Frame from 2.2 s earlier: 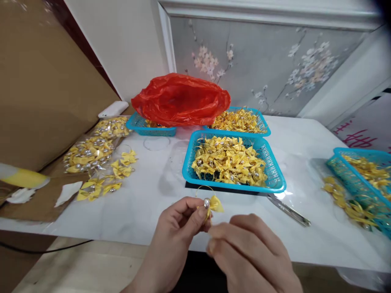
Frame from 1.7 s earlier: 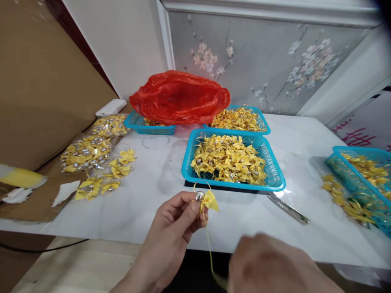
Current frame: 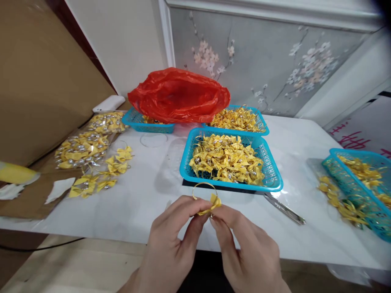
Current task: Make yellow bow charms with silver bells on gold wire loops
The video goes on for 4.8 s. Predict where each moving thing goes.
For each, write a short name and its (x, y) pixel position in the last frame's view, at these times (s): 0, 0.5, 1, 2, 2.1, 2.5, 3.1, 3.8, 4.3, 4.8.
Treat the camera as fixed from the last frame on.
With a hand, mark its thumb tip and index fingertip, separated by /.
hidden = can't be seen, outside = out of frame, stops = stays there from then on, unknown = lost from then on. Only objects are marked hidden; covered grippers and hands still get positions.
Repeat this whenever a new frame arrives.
yellow bow charm with silver bell and gold loop: (211, 206) (206, 204) (210, 216) (216, 211) (216, 211) (217, 215) (218, 216) (218, 218) stops
left hand: (204, 212)/(219, 208) (201, 206)/(209, 205) (204, 211)/(215, 219) (205, 215)/(213, 210) (204, 215)/(212, 212) (203, 219)/(213, 216) (203, 217)/(213, 217) (203, 218)/(214, 219) (205, 218)/(215, 220) (205, 220)/(216, 223)
right hand: (219, 224)/(209, 214) (257, 233)/(252, 247) (248, 225)/(236, 227) (240, 235)/(226, 232) (237, 232)/(231, 235) (233, 229)/(229, 239) (237, 227)/(231, 241) (239, 231)/(231, 239) (238, 232)/(230, 238) (236, 231)/(226, 235)

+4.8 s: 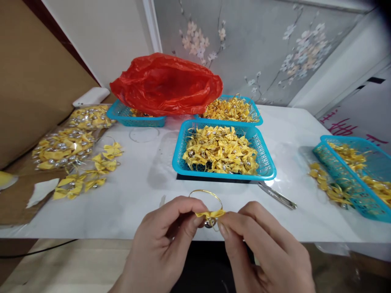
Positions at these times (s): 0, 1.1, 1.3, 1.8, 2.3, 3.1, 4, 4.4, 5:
yellow bow charm with silver bell and gold loop: (210, 215) (215, 220) (214, 219) (216, 222) (216, 223) (212, 208) (215, 231) (208, 219) (206, 223)
left hand: (197, 214)/(208, 217) (199, 228)/(212, 229) (201, 222)/(209, 227) (208, 232)/(206, 230) (210, 227)/(205, 228) (206, 216)/(215, 222) (212, 221)/(209, 228) (206, 210)/(202, 215) (198, 220)/(201, 220)

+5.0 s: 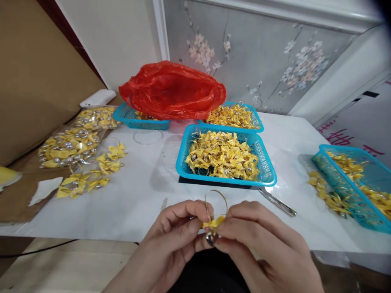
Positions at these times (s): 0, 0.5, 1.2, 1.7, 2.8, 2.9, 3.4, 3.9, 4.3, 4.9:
yellow bow charm with silver bell and gold loop: (213, 224) (210, 221) (210, 218) (213, 219) (225, 239) (223, 238) (226, 241) (221, 236) (218, 230) (213, 213)
left hand: (204, 220)/(207, 221) (205, 230)/(206, 215) (208, 229)/(209, 211) (207, 224)/(210, 213) (226, 244)/(227, 238) (231, 254)/(223, 234) (221, 229)/(222, 237) (233, 245)/(225, 242) (228, 239)/(223, 237) (198, 208)/(205, 195)
right hand: (223, 237)/(216, 238) (222, 232)/(218, 234) (224, 228)/(212, 243) (241, 217)/(224, 222) (243, 173)/(229, 163) (243, 172)/(229, 163) (247, 172)/(232, 161) (250, 171)/(237, 157) (247, 171)/(232, 158) (224, 215)/(222, 222)

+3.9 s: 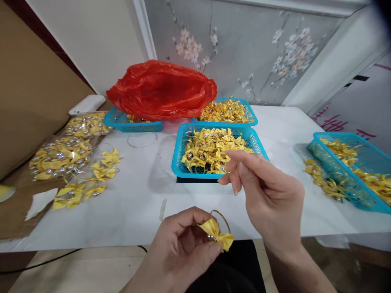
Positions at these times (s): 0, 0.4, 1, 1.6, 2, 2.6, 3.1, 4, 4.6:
yellow bow charm with silver bell and gold loop: (217, 234) (215, 228) (209, 212) (206, 213) (214, 215) (221, 218) (211, 206) (210, 209) (208, 209)
left hand: (229, 242)/(222, 239) (225, 236)/(220, 234) (194, 208)/(201, 195) (197, 219)/(207, 214) (203, 222)/(212, 218) (218, 226)/(223, 236) (206, 215)/(212, 221) (204, 208)/(207, 218) (202, 208)/(205, 219)
right hand: (242, 167)/(226, 154) (240, 167)/(224, 155) (221, 212)/(218, 220) (216, 218)/(203, 221) (258, 208)/(259, 192) unknown

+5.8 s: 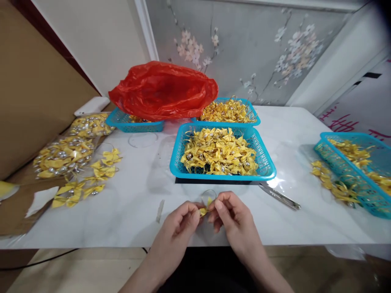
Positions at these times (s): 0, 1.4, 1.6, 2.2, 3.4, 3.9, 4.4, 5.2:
yellow bow charm with silver bell and gold loop: (206, 208) (190, 205) (189, 206) (200, 195) (206, 215) stops
metal thread snips: (280, 197) (280, 197) (280, 197) (274, 189) (225, 223) stops
left hand: (201, 209)/(201, 225) (196, 211)/(171, 216) (193, 211)/(170, 215) (202, 205)/(195, 207) (198, 224)/(213, 218) (197, 226)/(214, 219) stops
right hand: (216, 199)/(215, 209) (232, 187)/(227, 197) (246, 182)/(241, 191) (271, 193)/(266, 185) (229, 223)/(220, 210) (231, 224)/(220, 211) (228, 223)/(218, 215) (226, 222)/(217, 214)

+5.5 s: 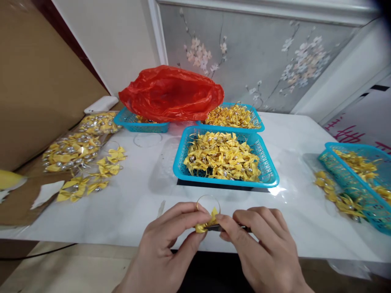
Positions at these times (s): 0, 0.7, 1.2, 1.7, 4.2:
yellow bow charm with silver bell and gold loop: (207, 220) (201, 211) (198, 219) (153, 237) hidden
metal thread snips: (224, 228) (241, 211) hidden hidden (258, 223)
left hand: (198, 226)/(217, 224) (194, 207)/(203, 211) (210, 229)/(208, 203) (159, 249)/(159, 218) (197, 208)/(197, 221)
right hand: (228, 224)/(219, 219) (237, 209)/(232, 198) (207, 192)/(201, 190) (156, 199)/(160, 197) (212, 227)/(211, 206)

